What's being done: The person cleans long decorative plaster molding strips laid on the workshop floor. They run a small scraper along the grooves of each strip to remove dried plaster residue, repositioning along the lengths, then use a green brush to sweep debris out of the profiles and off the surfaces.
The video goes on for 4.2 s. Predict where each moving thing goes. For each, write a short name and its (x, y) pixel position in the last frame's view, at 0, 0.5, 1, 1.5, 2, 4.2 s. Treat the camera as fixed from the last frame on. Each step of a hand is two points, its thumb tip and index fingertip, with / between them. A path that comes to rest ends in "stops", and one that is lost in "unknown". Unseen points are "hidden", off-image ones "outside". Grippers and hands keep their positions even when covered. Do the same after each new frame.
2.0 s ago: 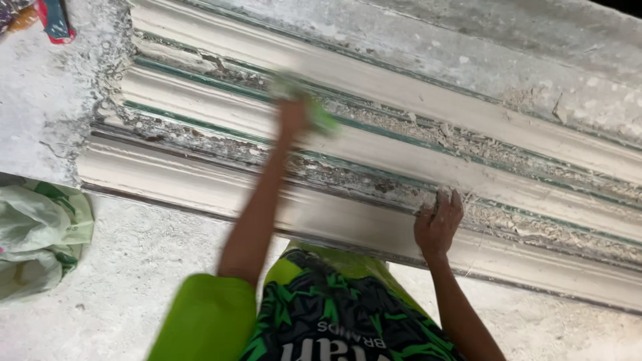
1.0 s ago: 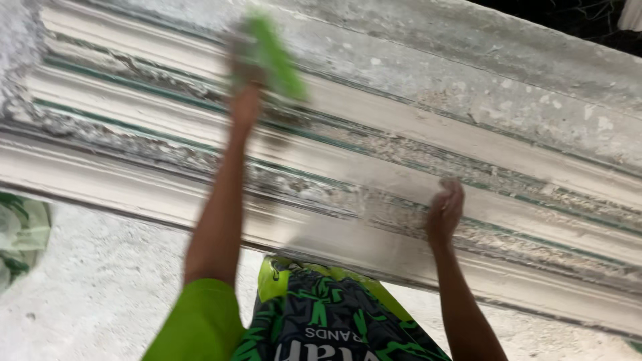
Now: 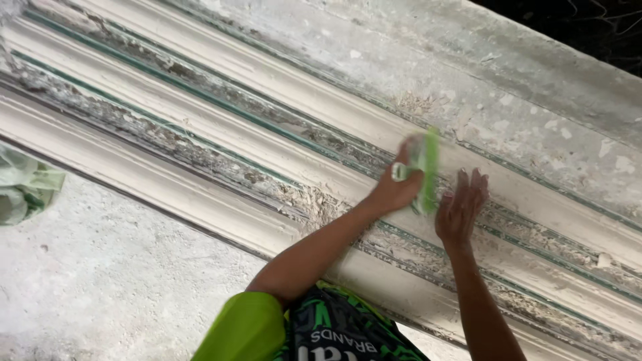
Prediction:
green scrub brush: (422, 172) (303, 68) (315, 30) (499, 139) (499, 115) (496, 188)
left hand: (412, 163)/(400, 132) (298, 42)/(293, 32) (293, 4)/(295, 13) (501, 117)/(505, 75) (527, 100)/(495, 70) (471, 187)/(461, 153)
right hand: (450, 192)/(461, 171) (438, 188)/(457, 166) (492, 204)/(511, 189) (496, 212)/(516, 196) (469, 211)/(474, 199) (593, 256)/(604, 240)

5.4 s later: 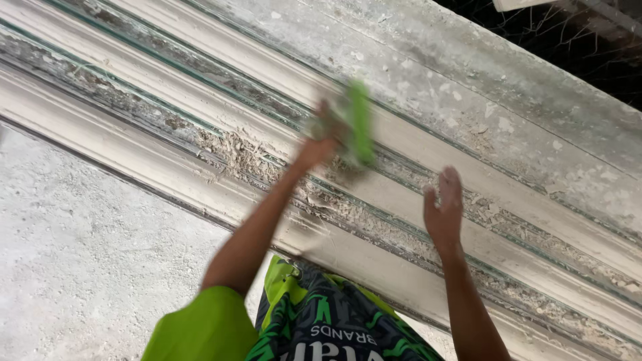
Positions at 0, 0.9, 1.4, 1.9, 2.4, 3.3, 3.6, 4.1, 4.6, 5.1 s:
green scrub brush: (352, 124) (231, 108) (122, 66) (236, 122) (315, 206) (259, 179) (18, 158) (227, 220) (387, 330) (376, 285)
left hand: (334, 123)/(322, 90) (231, 100)/(207, 71) (129, 70)/(117, 46) (216, 126)/(209, 92) (305, 191)/(306, 161) (234, 182)/(238, 150) (38, 163)/(9, 142) (194, 234)/(207, 205) (371, 314)/(376, 286) (371, 284)/(363, 253)
right hand: (432, 187)/(449, 171) (394, 204)/(392, 202) (393, 234)/(391, 240) (342, 212)/(354, 195) (341, 209)/(353, 194) (369, 249)/(382, 243) (377, 302)/(363, 300) (341, 276)/(335, 270) (417, 298)/(399, 286) (435, 318)/(419, 303)

